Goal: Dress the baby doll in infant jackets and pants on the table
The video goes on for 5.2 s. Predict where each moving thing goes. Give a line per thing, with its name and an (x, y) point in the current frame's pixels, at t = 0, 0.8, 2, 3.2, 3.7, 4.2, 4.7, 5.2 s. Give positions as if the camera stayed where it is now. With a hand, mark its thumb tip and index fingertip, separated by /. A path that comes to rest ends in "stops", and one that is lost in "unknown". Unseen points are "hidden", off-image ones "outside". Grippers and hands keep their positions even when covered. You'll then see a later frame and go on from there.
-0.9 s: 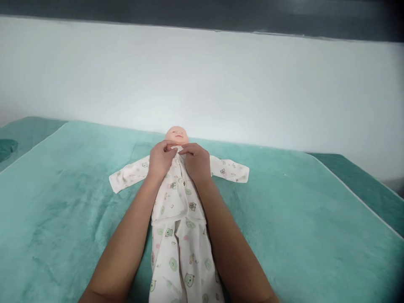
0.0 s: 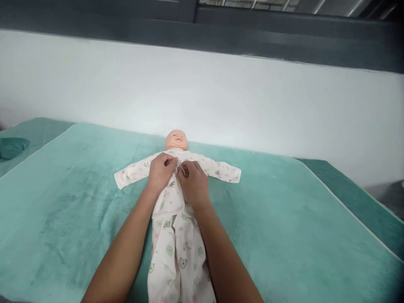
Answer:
left hand: (177, 158)/(175, 165) (178, 163)/(178, 166) (182, 163)/(179, 168) (175, 165)/(173, 166) (183, 162)/(186, 162) (183, 160)/(187, 162) (177, 153)/(188, 154) (169, 150)/(186, 160)
right hand: (182, 168)/(181, 169) (184, 165)/(181, 164) (181, 170)/(181, 166) (189, 162)/(191, 161) (190, 161)/(194, 160) (192, 157)/(189, 162) (190, 159)/(184, 158) (187, 162)/(178, 160)

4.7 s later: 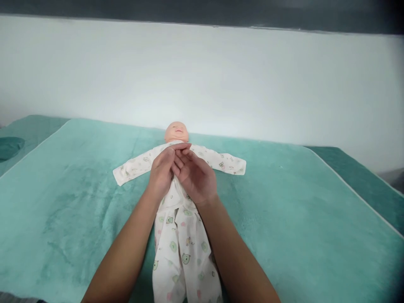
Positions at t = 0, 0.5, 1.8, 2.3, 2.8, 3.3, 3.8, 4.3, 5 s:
white patterned infant jacket: (177, 185) (177, 186) (180, 176) (180, 172) (182, 173) (183, 176) stops
left hand: (176, 147)/(188, 148) (166, 145)/(186, 154) (181, 174)/(175, 179) (185, 175)/(179, 180) (183, 177)/(179, 179) (183, 172)/(178, 177) (186, 174)/(183, 177) (185, 172)/(182, 173) (184, 174)/(182, 169)
right hand: (191, 153)/(184, 152) (187, 156)/(178, 154) (184, 178)/(193, 185) (184, 181)/(188, 189) (185, 179)/(186, 180) (190, 174)/(196, 182) (185, 173)/(190, 185) (186, 170)/(188, 181) (180, 179)/(185, 176)

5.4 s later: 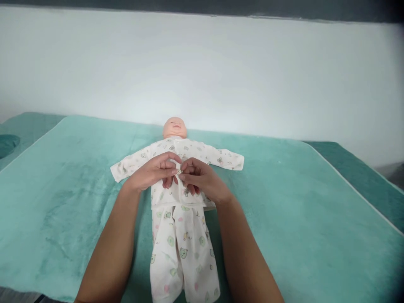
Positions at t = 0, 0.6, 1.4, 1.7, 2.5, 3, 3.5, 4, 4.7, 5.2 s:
left hand: (180, 170)/(182, 165) (172, 157)/(175, 157) (176, 155)/(181, 143) (175, 153)/(180, 140) (176, 149)/(179, 139) (176, 150)/(179, 140) (176, 150)/(179, 140) (176, 150)/(180, 142) (176, 150)/(180, 142) (149, 158)/(148, 148)
right hand: (179, 174)/(182, 172) (193, 160)/(193, 160) (196, 153)/(194, 144) (215, 157)/(215, 150) (182, 147)/(176, 143) (183, 148)/(177, 141) (184, 149)/(177, 144) (183, 149)/(178, 143) (184, 148)/(178, 141) (219, 161)/(222, 151)

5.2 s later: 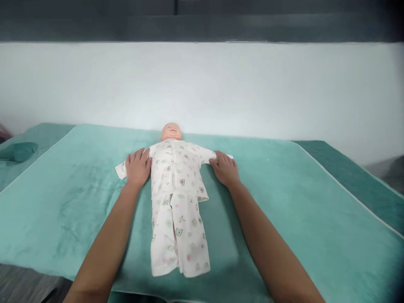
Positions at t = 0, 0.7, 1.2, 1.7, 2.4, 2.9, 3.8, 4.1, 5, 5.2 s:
left hand: (149, 158)/(148, 150) (121, 178)/(122, 170) (110, 170)/(113, 160) (107, 172)/(108, 164) (132, 174)/(142, 163) unknown
right hand: (211, 159)/(214, 152) (225, 159)/(228, 162) (234, 158)/(232, 163) (231, 160)/(231, 159) (234, 161)/(233, 159) (234, 164)/(229, 155) (227, 175)/(232, 165) (222, 213)/(221, 196) (161, 292)/outside (164, 285)/(152, 272)

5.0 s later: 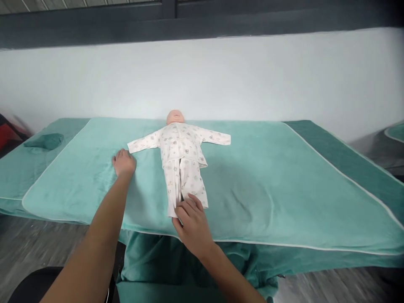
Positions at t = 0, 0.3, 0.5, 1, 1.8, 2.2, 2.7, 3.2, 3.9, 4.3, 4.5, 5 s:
left hand: (129, 156)/(129, 152) (129, 156)/(129, 152) (129, 156)/(129, 152) (129, 156)/(129, 152) (129, 156)/(128, 152) (129, 156)/(128, 152) (130, 156)/(129, 152) (129, 155)/(128, 152) (127, 154)/(125, 149) (160, 148)/(161, 147) (165, 145)/(165, 143) (161, 144)/(163, 146)
right hand: (178, 214)/(175, 221) (179, 212)/(170, 203) (178, 208)/(168, 204) (197, 207)/(198, 197) (208, 170)/(208, 164) (205, 170)/(203, 168) (186, 160)/(183, 155) (162, 161)/(158, 166) (192, 142)/(193, 137) (196, 149)/(193, 152) (191, 151)/(191, 151) (197, 152)/(194, 149)

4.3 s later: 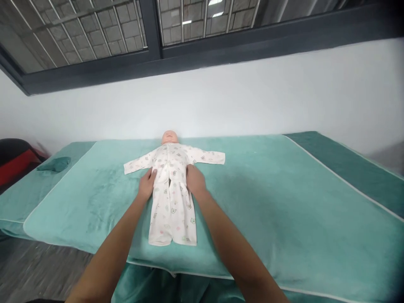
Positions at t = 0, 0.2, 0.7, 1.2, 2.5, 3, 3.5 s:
left hand: (151, 170)/(154, 167) (156, 166)/(158, 163) (154, 165)/(157, 166) (154, 173)/(158, 173) (91, 203)/(94, 203) (87, 207)/(93, 205) (79, 218)/(85, 212)
right hand: (188, 169)/(186, 171) (183, 171)/(183, 171) (189, 172)/(186, 169) (186, 186)/(184, 174) unknown

